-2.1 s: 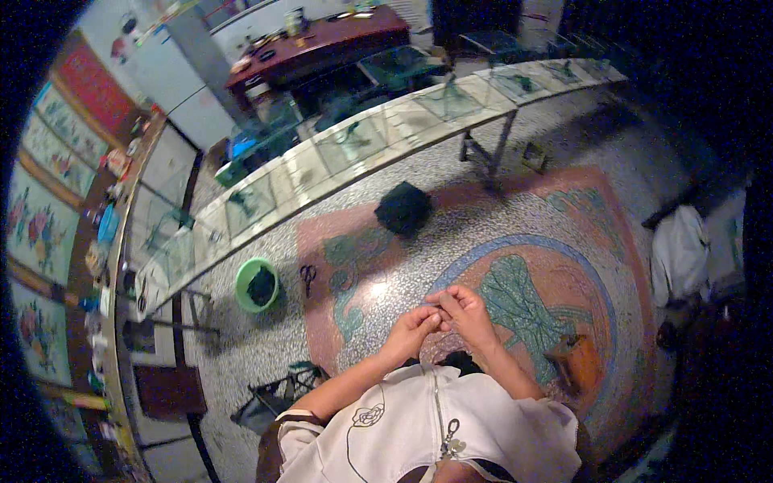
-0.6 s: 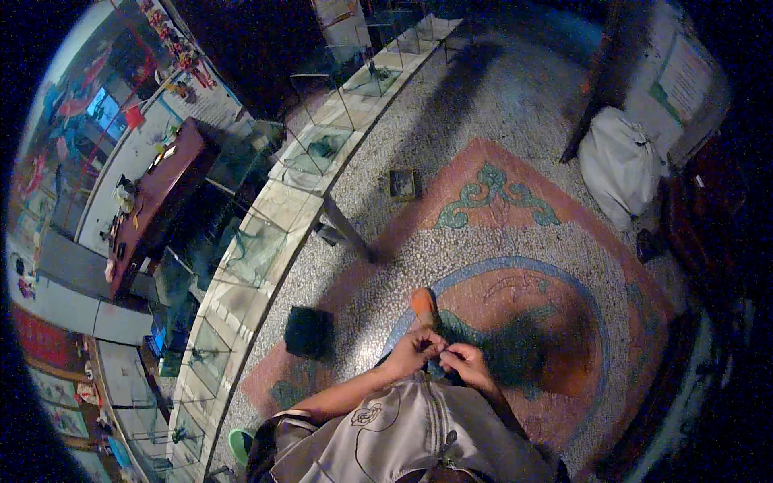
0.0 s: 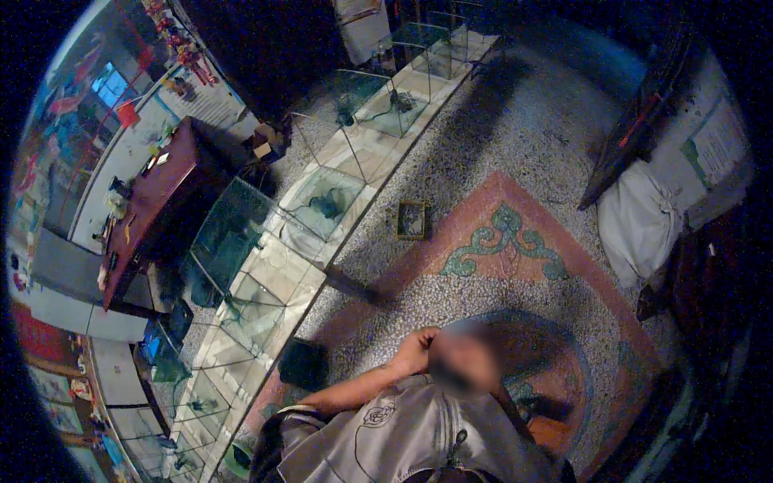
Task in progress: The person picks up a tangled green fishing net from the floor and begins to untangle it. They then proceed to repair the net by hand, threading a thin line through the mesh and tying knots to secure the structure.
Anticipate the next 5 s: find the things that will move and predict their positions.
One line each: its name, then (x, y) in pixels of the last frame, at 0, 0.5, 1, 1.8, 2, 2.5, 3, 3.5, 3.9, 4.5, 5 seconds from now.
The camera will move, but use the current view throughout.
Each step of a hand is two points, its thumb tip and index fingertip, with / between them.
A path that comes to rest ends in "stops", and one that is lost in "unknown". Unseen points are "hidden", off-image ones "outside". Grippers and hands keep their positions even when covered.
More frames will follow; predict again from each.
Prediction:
left hand: (449, 350)/(450, 345) (465, 298)/(456, 278) (509, 200)/(501, 186) (535, 123)/(535, 124) (535, 102)/(534, 100) outside outside outside outside outside outside
right hand: (449, 354)/(444, 353) (464, 286)/(463, 295) (517, 191)/(516, 196) (546, 134)/(544, 135) (548, 121)/(547, 121) (559, 92)/(556, 95) (565, 90)/(563, 89) (566, 68)/(564, 70) (556, 53)/(554, 54) (552, 38)/(549, 38) (529, 24)/(528, 25)

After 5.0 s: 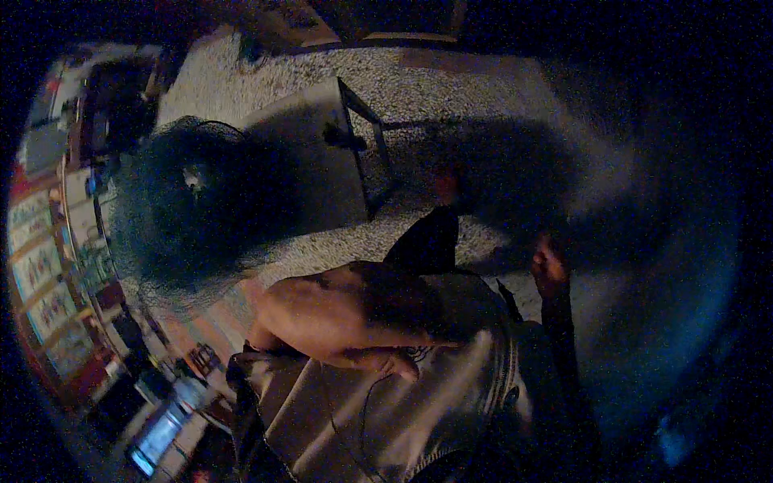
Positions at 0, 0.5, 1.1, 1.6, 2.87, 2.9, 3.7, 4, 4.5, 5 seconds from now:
rectangular metal wire frame: (163, 236) (163, 236) (163, 236) (163, 236) (163, 236) (163, 236) (163, 236) (144, 238) (158, 251) (128, 260)
left hand: (417, 396)/(455, 360) (310, 148)/(355, 83) outside (69, 92)/(87, 79) (105, 125)/(110, 122) (106, 127)/(111, 124) (140, 171)/(143, 171) (134, 178)/(136, 183) (129, 180)/(133, 183) (127, 182)/(130, 184)
right hand: (541, 246)/(537, 239) (523, 84)/(520, 88) outside (259, 11)/(269, 12) (182, 49)/(190, 45) (178, 53)/(186, 50) (108, 171)/(109, 182) (119, 183)/(123, 196) (136, 180)/(140, 187) (121, 185)/(123, 187)

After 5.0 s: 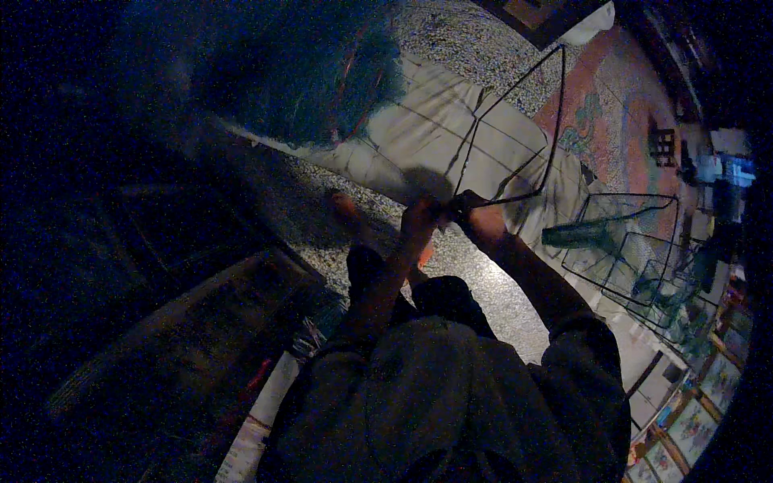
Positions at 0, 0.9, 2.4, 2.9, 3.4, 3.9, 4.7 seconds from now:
rectangular metal wire frame: (513, 133) (525, 126) (491, 153) stops
thin dark twine: hidden hidden (473, 197) (466, 179) (455, 222) (453, 207) (465, 211)
left hand: (443, 210)/(443, 206) (449, 210)/(447, 204) (440, 190)/(443, 180) (457, 180)/(459, 177) (456, 198)/(461, 200) (446, 205)/(451, 215) (460, 202)/(457, 203)
right hand: (455, 216)/(454, 211) (460, 208)/(454, 205) (517, 212)/(516, 198) (485, 178)/(487, 172) (450, 259)/(447, 256) (465, 204)/(456, 201) (481, 227)/(477, 221)

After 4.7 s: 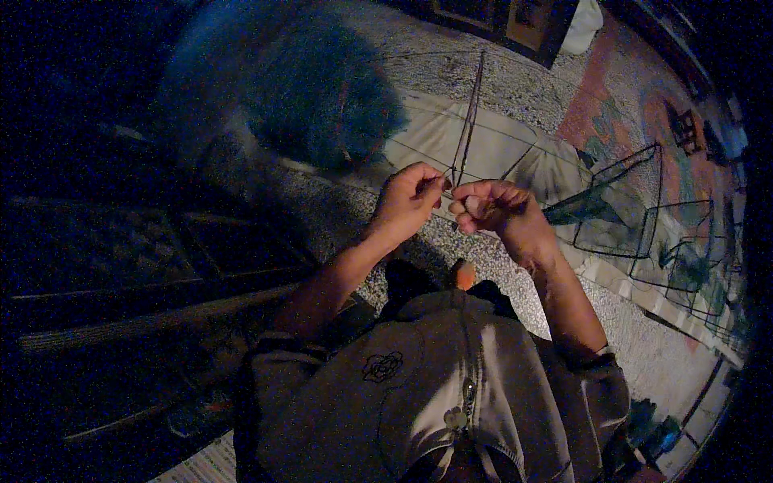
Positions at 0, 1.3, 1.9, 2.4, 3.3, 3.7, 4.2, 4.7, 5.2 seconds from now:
thin dark twine: (451, 191) (443, 157) (435, 161) (507, 156) (465, 175) (461, 167) (435, 155) (409, 160) (444, 171)
left hand: (444, 184)/(443, 186) (423, 164)/(428, 159) (403, 157)/(414, 155) (455, 188)/(457, 182) (451, 187)/(461, 178) (440, 175)/(445, 176) (255, 139)/(262, 129) (233, 157)/(244, 147) (322, 223)/(317, 215)
right hand: (471, 205)/(464, 199) (463, 163)/(466, 156) (458, 166)/(458, 157) (651, 70)/(636, 59) (474, 183)/(480, 183) (474, 170)/(474, 177) (485, 161)/(483, 171) (506, 202)/(489, 173) outside/(493, 479)

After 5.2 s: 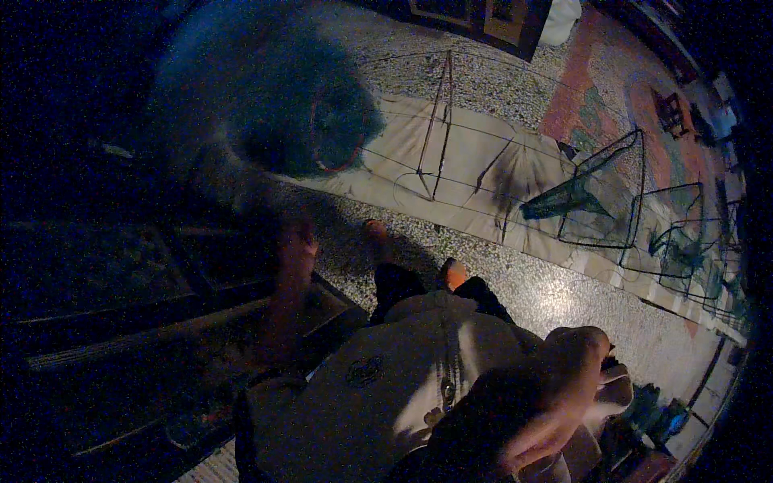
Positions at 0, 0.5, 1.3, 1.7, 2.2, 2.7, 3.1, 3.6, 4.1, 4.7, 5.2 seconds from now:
left hand: (310, 228)/(305, 221) (366, 223)/(372, 223) (434, 254)/(442, 245) (467, 221)/(473, 227) (463, 230)/(464, 232) (389, 206)/(391, 206) (446, 138)/(447, 133) (452, 143)/(456, 143) (449, 144)/(448, 148) (442, 150)/(441, 147) (433, 165)/(435, 170)
right hand: (492, 482)/(454, 467) (515, 471)/(484, 463) (493, 236)/(479, 252) (484, 248)/(472, 262) (468, 224)/(467, 220) (494, 177)/(492, 176) (473, 156)/(475, 157) (461, 156)/(470, 158) (459, 148)/(468, 150) (460, 187)/(458, 185) (449, 190)/(447, 193)

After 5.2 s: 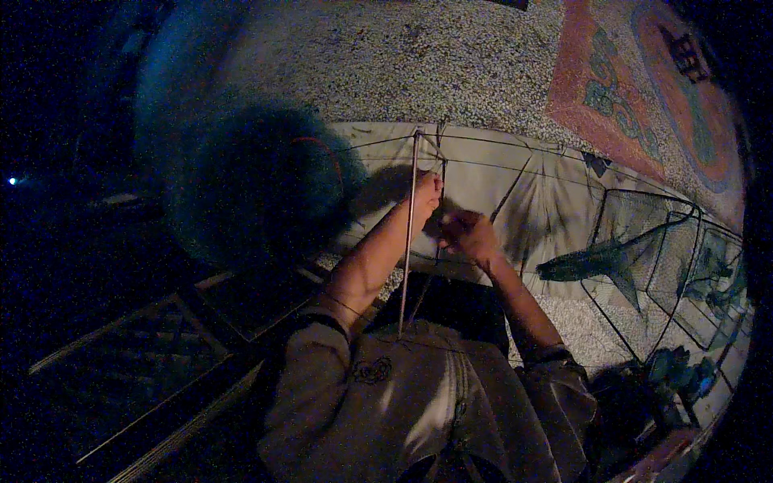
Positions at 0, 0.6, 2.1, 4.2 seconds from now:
left hand: (432, 173)/(434, 179) (443, 164)/(443, 170) (440, 167)/(437, 167) (459, 176)/(464, 160)
right hand: (448, 221)/(446, 224) (451, 169)/(452, 177) (454, 171)/(451, 163) (539, 135)/(535, 132)

